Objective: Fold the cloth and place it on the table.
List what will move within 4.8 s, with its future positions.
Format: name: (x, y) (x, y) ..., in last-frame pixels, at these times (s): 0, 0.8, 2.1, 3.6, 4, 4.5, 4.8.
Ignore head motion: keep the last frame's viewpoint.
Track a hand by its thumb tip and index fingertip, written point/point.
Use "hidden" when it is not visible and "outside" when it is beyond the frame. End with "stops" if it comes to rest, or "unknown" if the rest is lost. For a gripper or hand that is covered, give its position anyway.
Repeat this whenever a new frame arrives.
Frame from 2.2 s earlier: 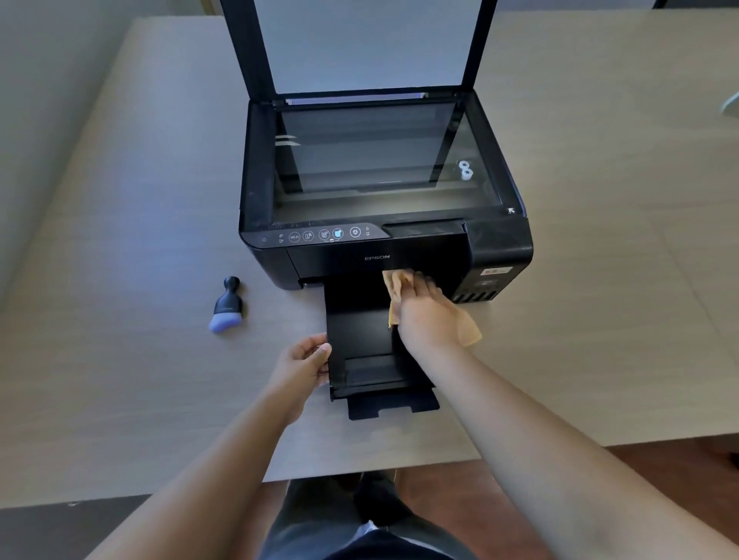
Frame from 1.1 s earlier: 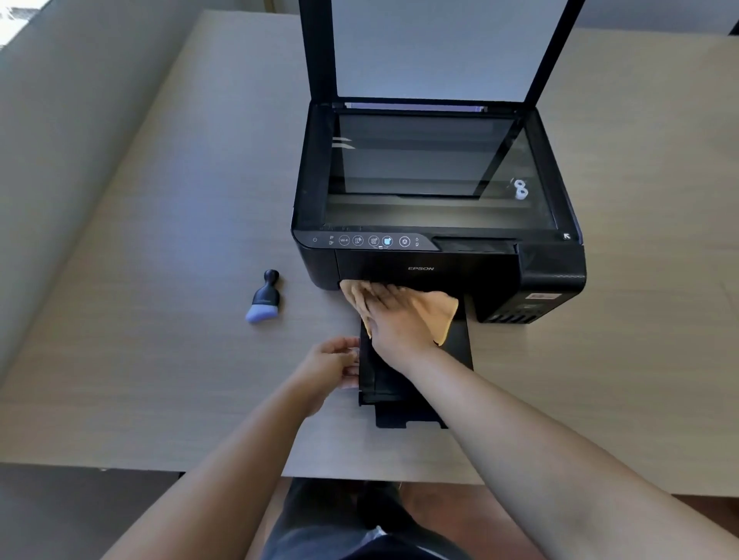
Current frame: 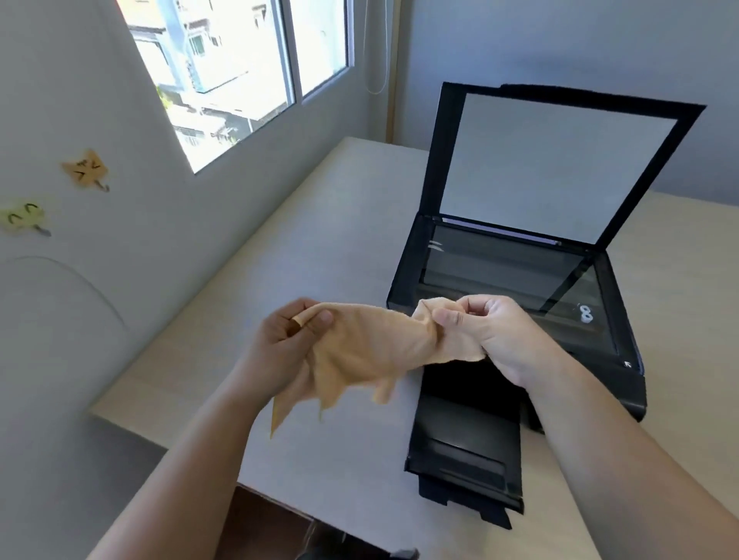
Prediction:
orange cleaning cloth: (367, 346) (245, 331) (253, 278) (257, 280) (248, 335) (258, 351) (257, 357)
left hand: (332, 312)/(335, 324) (160, 285)/(167, 277) (182, 246)/(182, 240) (192, 275)/(197, 263) (192, 365)/(222, 354) (247, 370)/(256, 342) (249, 392)/(242, 352)
right hand: (435, 313)/(441, 321) (293, 292)/(315, 293) (322, 279)/(327, 262) (323, 261)/(321, 260) (315, 334)/(310, 335) (265, 375)/(269, 347) (278, 354)/(272, 340)

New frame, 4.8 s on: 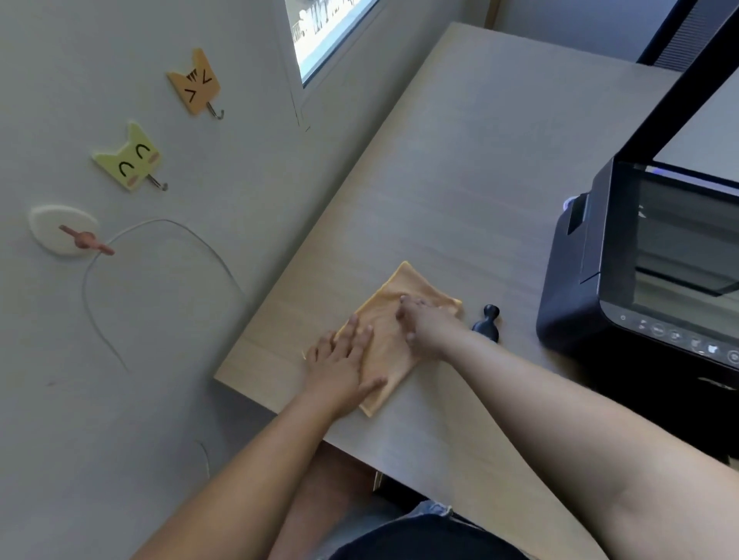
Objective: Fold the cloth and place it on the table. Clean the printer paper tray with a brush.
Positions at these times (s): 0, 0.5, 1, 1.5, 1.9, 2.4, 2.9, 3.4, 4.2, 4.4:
orange cleaning cloth: (386, 333) (403, 343) (401, 349) (403, 350) (403, 338) (400, 338) (396, 329) (429, 305) (427, 295) (427, 295)
left hand: (384, 375)/(369, 325) (370, 413)/(383, 386) (357, 405)/(382, 388) (373, 346)/(381, 351) (370, 310)/(362, 308) (368, 314)/(363, 300) (400, 345)/(396, 308) (427, 311)/(434, 279) (458, 318)/(463, 281) (460, 315)/(461, 279)
right hand: (410, 331)/(398, 311) (445, 396)/(432, 380) (436, 418)/(428, 407) (452, 355)/(443, 361) (445, 312)/(443, 320) (434, 310)/(439, 311) (409, 339)/(409, 308) (439, 313)/(447, 281) (484, 328)/(488, 298) (483, 330)/(503, 295)

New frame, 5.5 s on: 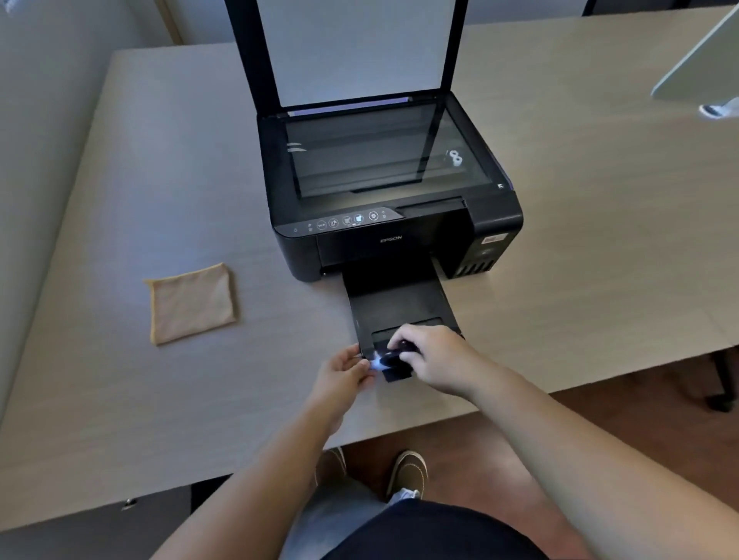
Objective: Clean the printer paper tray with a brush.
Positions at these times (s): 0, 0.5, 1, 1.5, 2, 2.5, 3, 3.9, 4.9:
black brush with pale blue bristles: (391, 359) (406, 369) (412, 351) (426, 329) (403, 334) (379, 353) (426, 292) (430, 323) (402, 338)
left hand: (366, 365)/(366, 351) (364, 367)/(365, 351) (365, 365)/(361, 349) (363, 366)/(359, 349) (363, 366)/(364, 349) (361, 372)/(365, 354) (371, 363)/(358, 342) (370, 357)/(373, 367) (370, 357)/(373, 366)
right hand: (404, 354)/(391, 351) (418, 356)/(408, 359) (421, 336)/(414, 339) (431, 317)/(431, 315) (411, 326)/(407, 325) (392, 345)/(381, 346) (444, 289)/(433, 282) (429, 321)/(441, 324) (417, 329)/(406, 329)

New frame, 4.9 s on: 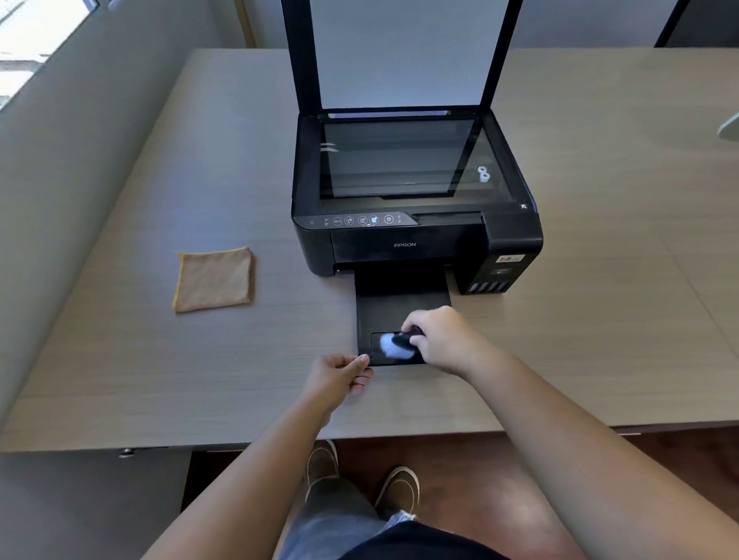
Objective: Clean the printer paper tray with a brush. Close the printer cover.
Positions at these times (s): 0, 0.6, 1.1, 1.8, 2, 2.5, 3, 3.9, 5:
black brush with pale blue bristles: (401, 343) (469, 303) (379, 309) (262, 299) (265, 289) (271, 281) stops
printer scanner lid: (404, 54) (404, 54) (404, 54) (404, 54) (404, 54) (404, 54) (404, 54) (401, 42) (408, 140)
left hand: (367, 357)/(369, 366) (366, 362)/(367, 365) (366, 367)/(348, 343) (224, 330)/(232, 311) (221, 311)/(222, 286) (234, 298)/(232, 270) (243, 199)/(242, 183) outside (281, 143)/(274, 140)
right hand: (416, 336)/(405, 334) (482, 310)/(477, 296) (391, 298)/(390, 300) (267, 287)/(264, 285) (269, 276)/(268, 270) (271, 265)/(269, 260) (269, 169)/(261, 158) outside (563, 142)/(568, 145)

